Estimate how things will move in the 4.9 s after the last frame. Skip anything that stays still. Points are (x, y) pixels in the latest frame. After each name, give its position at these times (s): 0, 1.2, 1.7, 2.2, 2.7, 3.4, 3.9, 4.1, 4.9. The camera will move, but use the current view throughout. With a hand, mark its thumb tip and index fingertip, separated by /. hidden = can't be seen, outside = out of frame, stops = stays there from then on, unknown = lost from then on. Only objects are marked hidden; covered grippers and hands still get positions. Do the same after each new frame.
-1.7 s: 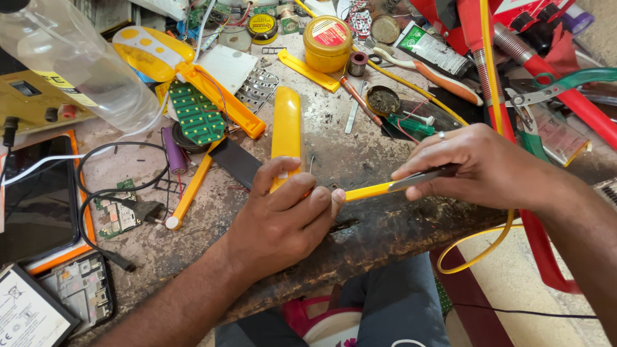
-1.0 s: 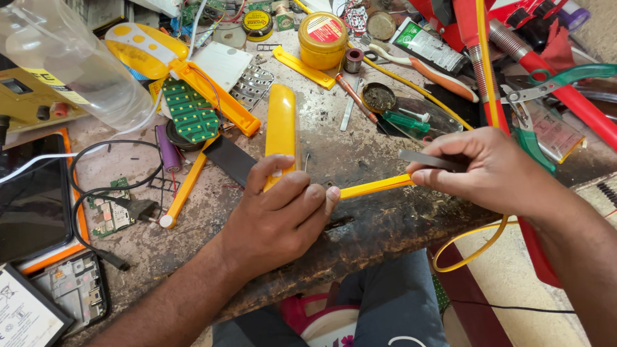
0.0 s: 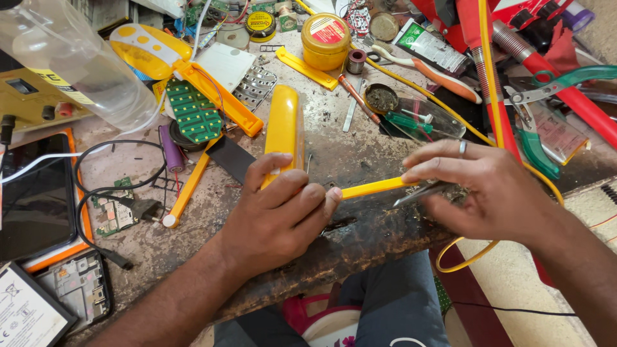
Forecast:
yellow folding lamp base with hinged arm: (284, 147) (288, 150) (290, 149) (287, 150) (280, 151) (283, 145) (297, 148) (282, 150) (323, 127)
metal tweezers: (424, 193) (368, 233) (365, 235) (433, 162) hidden hidden hidden hidden (428, 167)
left hand: (322, 213)/(336, 197) (325, 211)/(332, 200) (327, 214)/(333, 203) (325, 211)/(334, 201) (332, 204)/(333, 203) (324, 212)/(336, 177) (319, 202)/(309, 151) (340, 197)/(328, 147) (374, 177)/(371, 99)
right hand: (427, 200)/(409, 178) (380, 200)/(361, 187) (380, 203)/(360, 190) (451, 168)/(455, 152) (396, 164)/(385, 161) (383, 133)/(380, 130) (366, 113)/(366, 104) (366, 110)/(368, 100) (398, 78)/(402, 71)

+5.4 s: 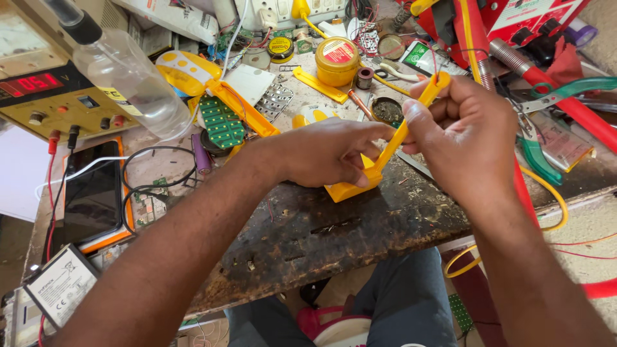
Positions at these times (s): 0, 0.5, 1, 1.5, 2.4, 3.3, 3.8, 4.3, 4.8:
left hand: (365, 183)/(392, 135) (369, 192)/(386, 166) (402, 155)/(400, 158) (408, 156)/(407, 152) (411, 161)/(398, 161) (405, 173)/(414, 165) (403, 173)/(408, 162) (402, 172)/(404, 163) (403, 170)/(407, 159)
right hand: (410, 104)/(411, 97) (410, 112)/(413, 100) (420, 108)/(422, 92) (417, 135)/(424, 99) (423, 107)/(428, 112) (423, 143)/(428, 114) (436, 123)/(463, 83) (459, 84)/(460, 75) (445, 94)/(459, 61)

